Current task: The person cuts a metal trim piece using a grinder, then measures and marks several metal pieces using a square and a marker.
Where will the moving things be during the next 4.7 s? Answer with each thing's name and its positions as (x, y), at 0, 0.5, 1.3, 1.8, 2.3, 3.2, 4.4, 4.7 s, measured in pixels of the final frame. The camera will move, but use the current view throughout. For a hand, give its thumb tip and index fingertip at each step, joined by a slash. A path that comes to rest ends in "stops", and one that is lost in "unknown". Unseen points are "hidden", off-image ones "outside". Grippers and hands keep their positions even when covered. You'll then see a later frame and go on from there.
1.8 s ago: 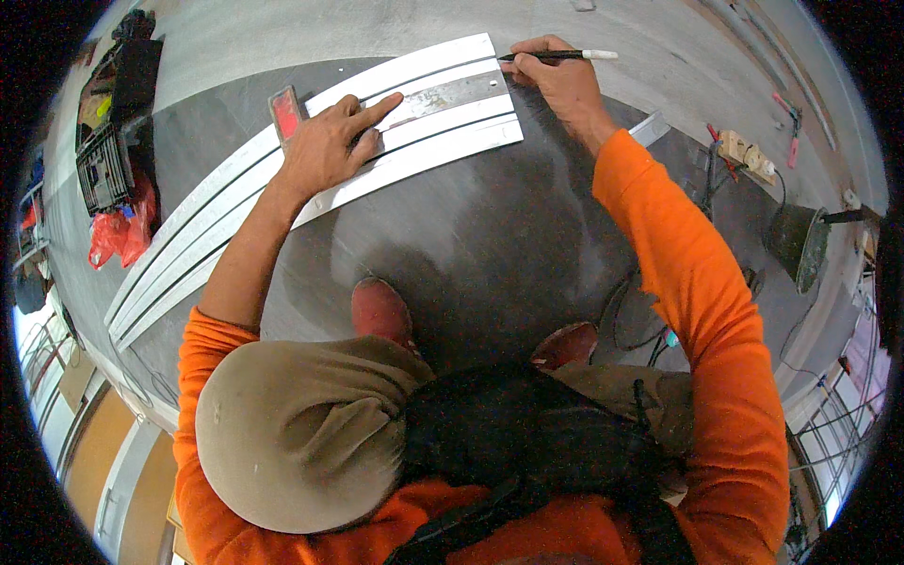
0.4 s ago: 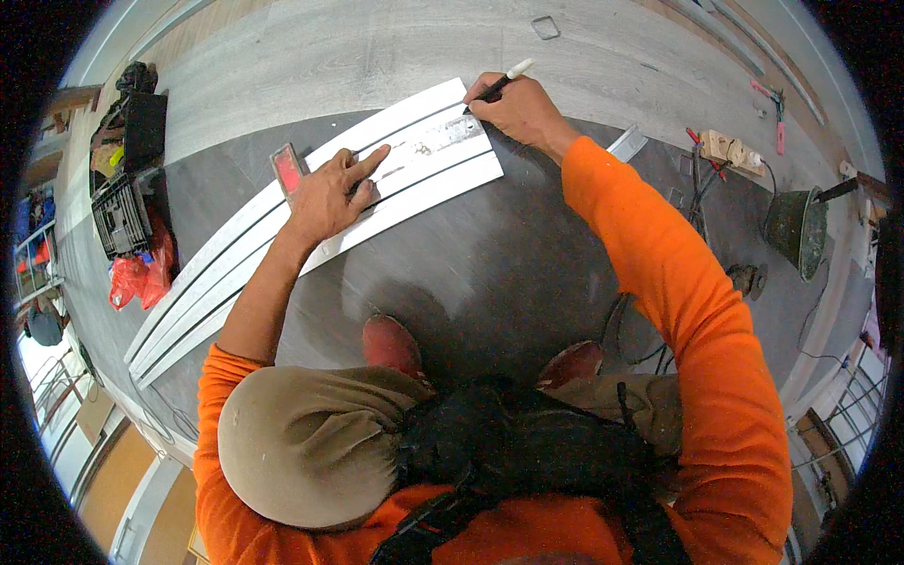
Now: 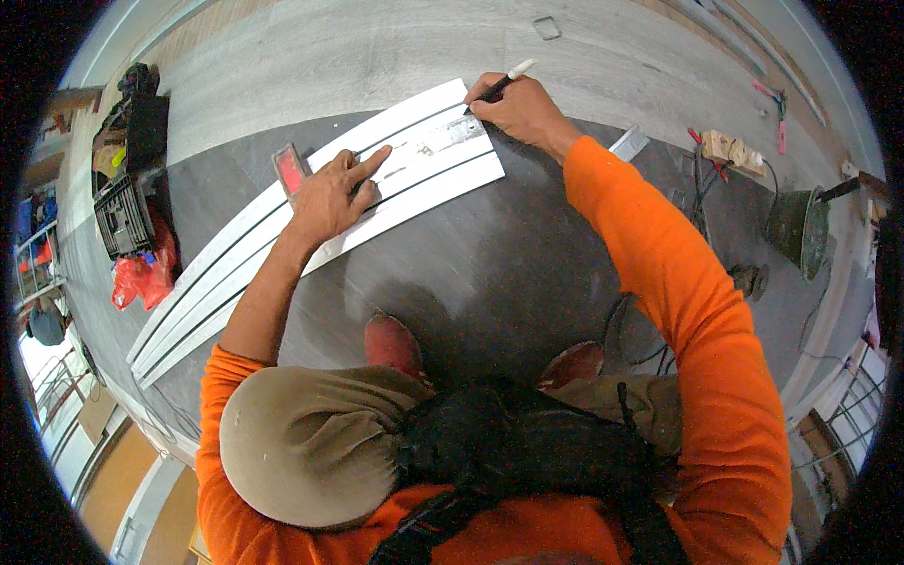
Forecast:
steel try square with red-labelled handle: (390, 154) (382, 156) (382, 157) (339, 144) (436, 128) (454, 152) (457, 143) (457, 144)
black marker with white cap: (500, 85) (487, 82) (490, 84) (549, 111) (478, 198) (484, 214) (490, 204) (492, 202)
left hand: (369, 184)/(384, 149) (364, 185)/(382, 148) (366, 184)/(381, 149) (347, 149)/(339, 150) (442, 112)/(431, 124) (440, 100)/(402, 93) (438, 88)/(417, 103) (439, 88)/(415, 103)
right hand: (472, 107)/(471, 102) (466, 96)/(476, 107) (466, 103)/(466, 101) (516, 127)/(509, 148) (450, 211)/(439, 218) (456, 216)/(451, 223) (461, 208)/(461, 220) (463, 206)/(462, 219)

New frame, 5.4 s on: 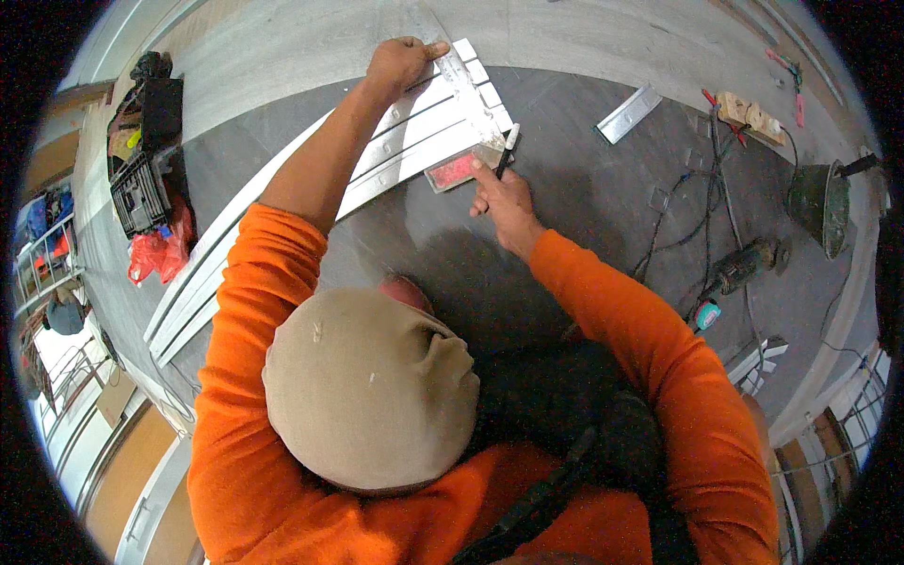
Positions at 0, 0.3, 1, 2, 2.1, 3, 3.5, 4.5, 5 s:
steel try square with red-labelled handle: (465, 96) (470, 94) (474, 96) (479, 93) (478, 92) (474, 94) (478, 95) (449, 142) (633, 99)
black marker with white cap: (504, 157) (521, 155) (487, 41) (535, 121) (542, 133) (502, 31) (527, 95) (550, 211) (662, 175)
long white metal trim strip: (349, 202) (349, 202) (349, 202) (349, 202) (349, 202) (349, 202) (349, 202) (349, 202) (297, 246)
left hand: (446, 48)/(425, 63) (449, 47)/(428, 63) (451, 44)/(423, 66) (450, 45)/(420, 63) (456, 41)/(427, 65) (449, 41)/(421, 64) (453, 41)/(424, 61) (406, 99)/(423, 116) (415, 210)/(402, 174)
right hand: (475, 161)/(475, 177) (501, 161)/(494, 179) (471, 41)/(467, 33) (515, 125)/(507, 111) (526, 138)/(517, 124) (479, 39)/(473, 29) (506, 102)/(498, 89) (530, 236)/(532, 220) (637, 181)/(634, 176)

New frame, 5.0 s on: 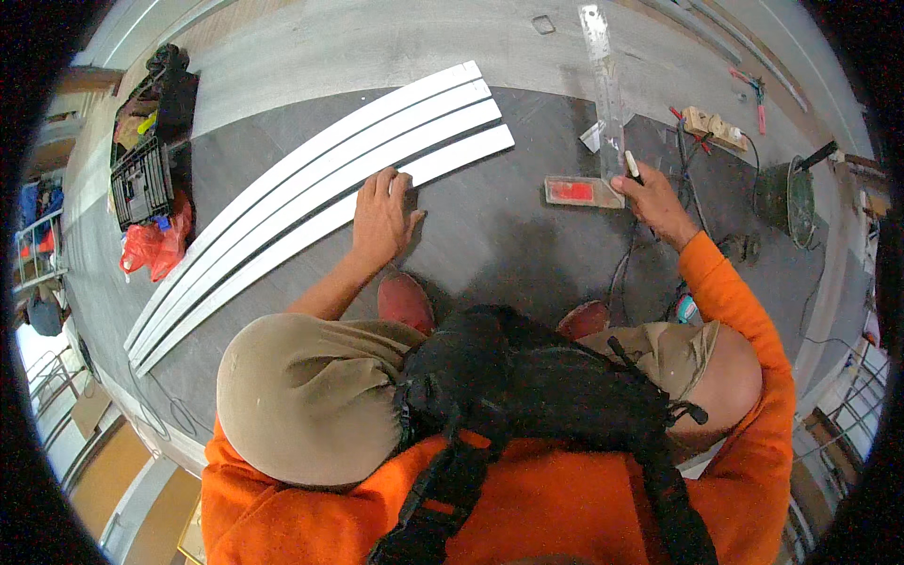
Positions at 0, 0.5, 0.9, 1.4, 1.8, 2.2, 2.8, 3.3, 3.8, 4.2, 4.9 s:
steel try square with red-labelled handle: (609, 113) (562, 153) (536, 172) (546, 171) (552, 171) (552, 171) (552, 168) (549, 165) (549, 165) (551, 167) (548, 160)
black marker with white cap: (636, 175) (599, 234) (572, 239) (576, 235) (575, 242) (576, 241) (632, 221) (609, 201) (601, 224) (592, 233) (572, 221)
long white metal trim strip: (314, 229) (387, 218) (458, 227) (482, 232) (472, 237) (470, 235) (474, 233) (468, 234) (464, 235) stops
left hand: (418, 212)/(409, 177) (462, 213)/(456, 175) (523, 209)/(520, 172) (551, 183)/(538, 182) (555, 175)/(546, 171) (554, 174)/(545, 170) (558, 176)/(545, 174) (557, 176)/(545, 174) (552, 183)/(538, 175) (518, 209)/(519, 169) (550, 166)/(534, 164)
right hand: (615, 181)/(612, 179) (581, 228)/(578, 221) (555, 231)/(547, 232) (567, 218)/(554, 224) (563, 223)/(551, 228) (567, 222)/(553, 227) (631, 204)/(611, 204) (602, 196)/(597, 190) (592, 217)/(586, 224) (582, 219)/(571, 219) (566, 204)/(551, 211)

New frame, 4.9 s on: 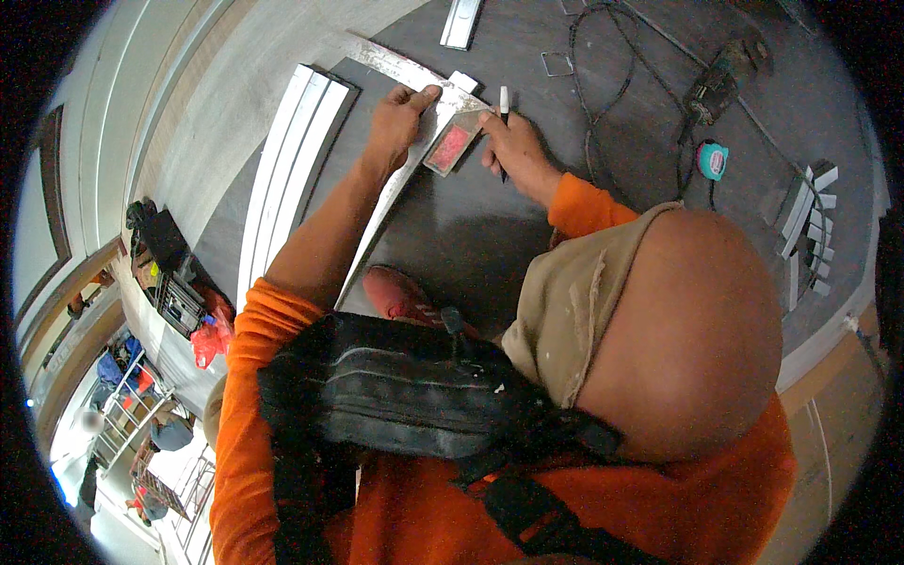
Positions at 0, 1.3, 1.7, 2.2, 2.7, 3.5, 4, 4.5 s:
black marker with white cap: (504, 127) (499, 84) (527, 97) (520, 122) (506, 119) (507, 113) (508, 115) (491, 72)
left hand: (438, 90)/(432, 95) (438, 89)/(432, 92) (443, 97)/(431, 101) (433, 146)/(410, 111) (436, 113)/(428, 101) (435, 86)/(432, 93) stops
right hand: (482, 115)/(478, 129) (481, 87)/(476, 81) (507, 107)/(510, 111) (495, 124)/(491, 126) (484, 121)/(475, 129) (484, 114)/(477, 125) (483, 114)/(476, 127) (466, 76)/(464, 70)

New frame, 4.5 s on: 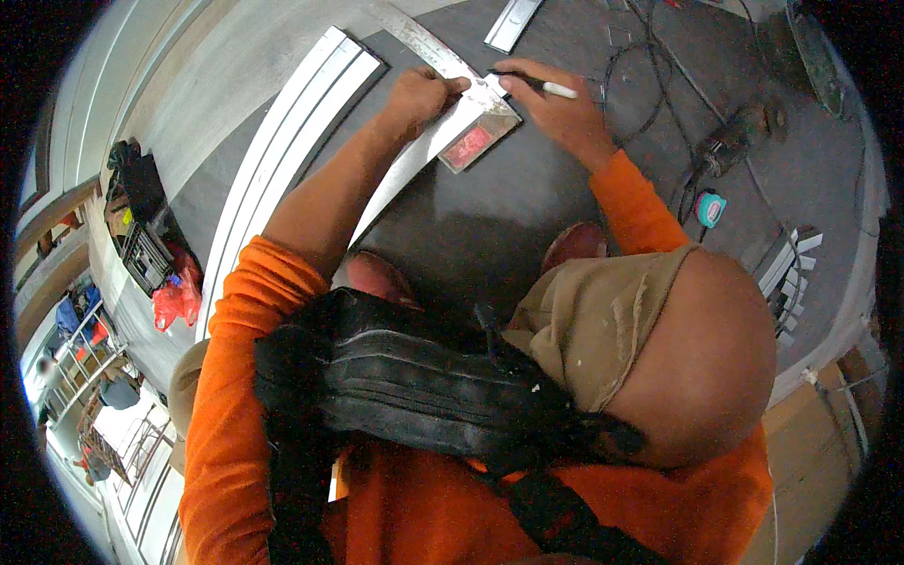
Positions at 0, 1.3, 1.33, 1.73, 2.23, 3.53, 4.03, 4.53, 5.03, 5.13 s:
steel try square with red-labelled handle: (460, 72) (610, 73) (613, 75) (612, 72) (612, 72) (610, 69) (456, 68) stops
black marker with white cap: (534, 82) (653, 127) (656, 126) (491, 116) (504, 98) (662, 122) (513, 113) (513, 125) stops
long white metal trim strip: (376, 202) (356, 224) (356, 224) (356, 224) (358, 228) (418, 74) stops
long white metal trim strip: (281, 178) (263, 207) (264, 207) (263, 209) (271, 201) (358, 180) (372, 178) stops
left hand: (470, 79)/(461, 88) (360, 107)/(339, 82) (359, 108)/(339, 83) (363, 112)/(347, 80) (359, 106)/(338, 82) (446, 56)/(459, 75) (463, 79)/(454, 99) (464, 80)/(469, 99) (462, 82)/(460, 98) (464, 81)/(461, 98)
right hand: (510, 80)/(507, 73) (636, 126)/(631, 129) (642, 125)/(639, 128) (512, 120)/(491, 101) (497, 112)/(493, 101) (629, 120)/(632, 117) (480, 107)/(485, 119) (478, 120)/(481, 134) (477, 117)/(480, 128) (479, 116)/(482, 126)

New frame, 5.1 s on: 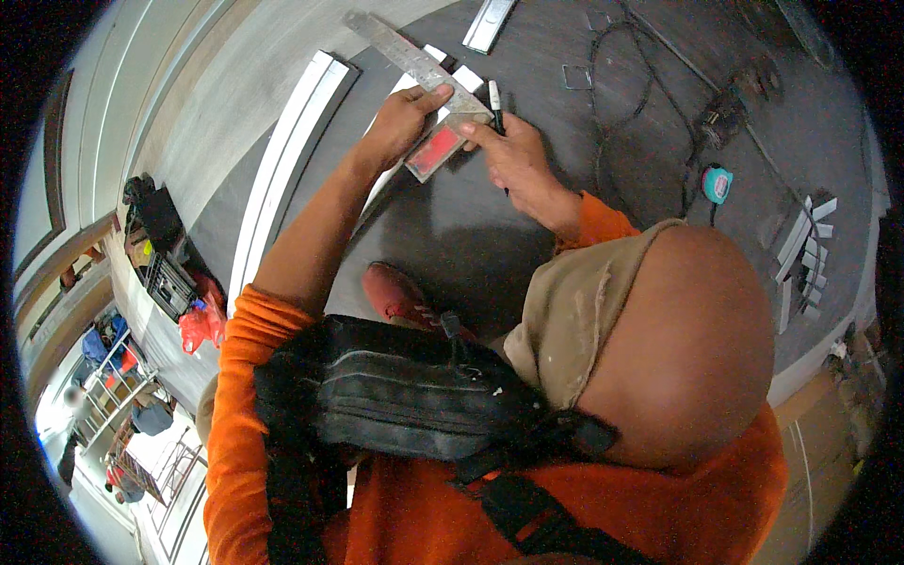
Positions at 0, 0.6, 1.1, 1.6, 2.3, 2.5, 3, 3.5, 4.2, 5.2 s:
black marker with white cap: (499, 123) (522, 111) (544, 86) (488, 81) (502, 128) (515, 133) (494, 138) (500, 142) (576, 88) (532, 130)
left hand: (445, 87)/(447, 104) (452, 87)/(447, 107) (455, 90)/(446, 109) (455, 85)/(449, 105) (451, 118)/(446, 100) (455, 129)/(445, 96) (455, 97)/(452, 119) (463, 101)/(446, 116) (471, 102)/(444, 120) (479, 109)/(459, 108)
right hand: (462, 120)/(468, 130) (487, 114)/(490, 121) (521, 67)/(518, 75) (477, 85)/(471, 70) (482, 120)/(476, 130) (497, 123)/(489, 127) (479, 123)/(466, 136) (488, 127)/(475, 138) (557, 78)/(545, 85) (520, 121)/(517, 125)

